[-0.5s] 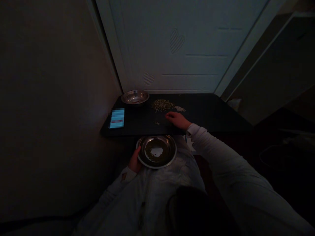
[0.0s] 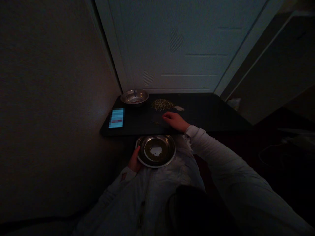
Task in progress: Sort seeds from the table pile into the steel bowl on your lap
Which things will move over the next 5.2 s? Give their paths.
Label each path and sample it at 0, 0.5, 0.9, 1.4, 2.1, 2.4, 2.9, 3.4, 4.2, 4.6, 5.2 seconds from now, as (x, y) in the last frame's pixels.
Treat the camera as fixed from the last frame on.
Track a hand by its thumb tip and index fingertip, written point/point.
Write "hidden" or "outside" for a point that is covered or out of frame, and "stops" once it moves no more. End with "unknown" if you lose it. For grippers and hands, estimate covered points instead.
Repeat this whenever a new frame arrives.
clear plastic scraper card: (159, 119) (153, 120) (151, 123) (150, 125) (151, 126) (151, 127) (164, 119) (165, 120) (167, 118) (167, 118) (170, 118)
right hand: (164, 118)/(162, 118) (157, 119)/(155, 119) (155, 121)/(153, 122) (155, 125)/(153, 126) (156, 125)/(153, 126) (158, 128)/(155, 126) (170, 120)/(169, 118) (170, 121)/(169, 120) (173, 118)/(172, 118) (172, 119)/(171, 117) (176, 118)/(174, 117)

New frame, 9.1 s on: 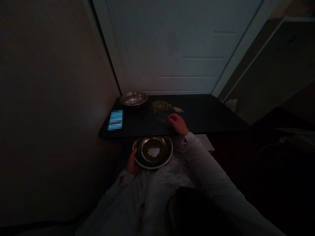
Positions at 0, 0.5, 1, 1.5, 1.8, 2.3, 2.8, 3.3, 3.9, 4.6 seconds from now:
clear plastic scraper card: (164, 120) (167, 118) (167, 119) (167, 119) (165, 119) (163, 120) (178, 111) (182, 115) (164, 117) (157, 120)
right hand: (169, 120)/(168, 119) (172, 118)/(171, 116) (173, 119)/(171, 119) (172, 120)/(170, 120) (171, 119)/(170, 118) (166, 120)/(166, 120) (182, 112)/(182, 111) (186, 118)/(185, 118) (168, 117)/(167, 117) (161, 120)/(160, 120)

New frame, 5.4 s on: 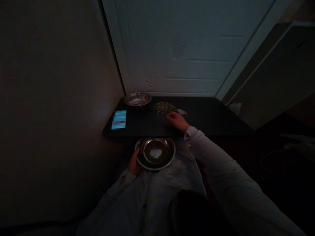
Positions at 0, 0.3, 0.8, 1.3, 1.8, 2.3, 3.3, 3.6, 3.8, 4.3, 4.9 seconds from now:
clear plastic scraper card: (163, 118) (162, 119) (163, 119) (161, 119) (162, 120) (163, 120) (163, 122) (162, 122) (162, 123) (167, 124) (180, 115)
right hand: (167, 118)/(167, 118) (167, 118)/(166, 119) (168, 119)/(167, 119) (165, 118)/(164, 118) (168, 120)/(165, 118) (168, 121)/(166, 118) (169, 122)/(167, 121) (167, 123)/(166, 122) (167, 123)/(166, 123) (172, 124)/(172, 125) (184, 116)/(183, 116)

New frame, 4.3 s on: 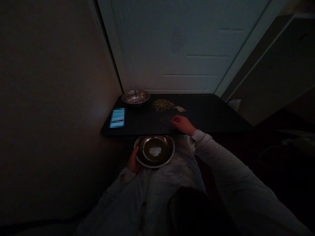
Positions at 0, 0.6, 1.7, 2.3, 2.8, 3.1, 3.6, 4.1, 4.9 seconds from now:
clear plastic scraper card: (166, 122) (179, 113) (177, 113) (178, 109) (157, 115) (156, 118) (156, 117) (158, 116) (156, 120)
right hand: (171, 122)/(172, 123) (183, 113)/(183, 113) (180, 118)/(180, 117) (182, 110)/(181, 110) (161, 115)/(159, 114) (161, 116)/(159, 114) (160, 116)/(159, 115) (163, 116)/(160, 114) (162, 119)/(159, 117)

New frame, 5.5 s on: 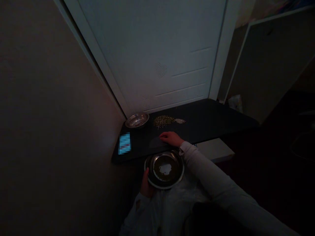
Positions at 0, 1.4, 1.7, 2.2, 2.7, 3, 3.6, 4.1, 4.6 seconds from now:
clear plastic scraper card: (157, 142) (157, 144) (157, 144) (161, 139) (168, 142) (167, 144) stops
right hand: (161, 139)/(159, 138) (161, 141)/(159, 140) (161, 141)/(158, 140) (166, 135)/(163, 136) (173, 140)/(172, 139) (173, 141)/(171, 141) (173, 142)/(171, 142) (171, 138)/(169, 139) (170, 141)/(169, 141)

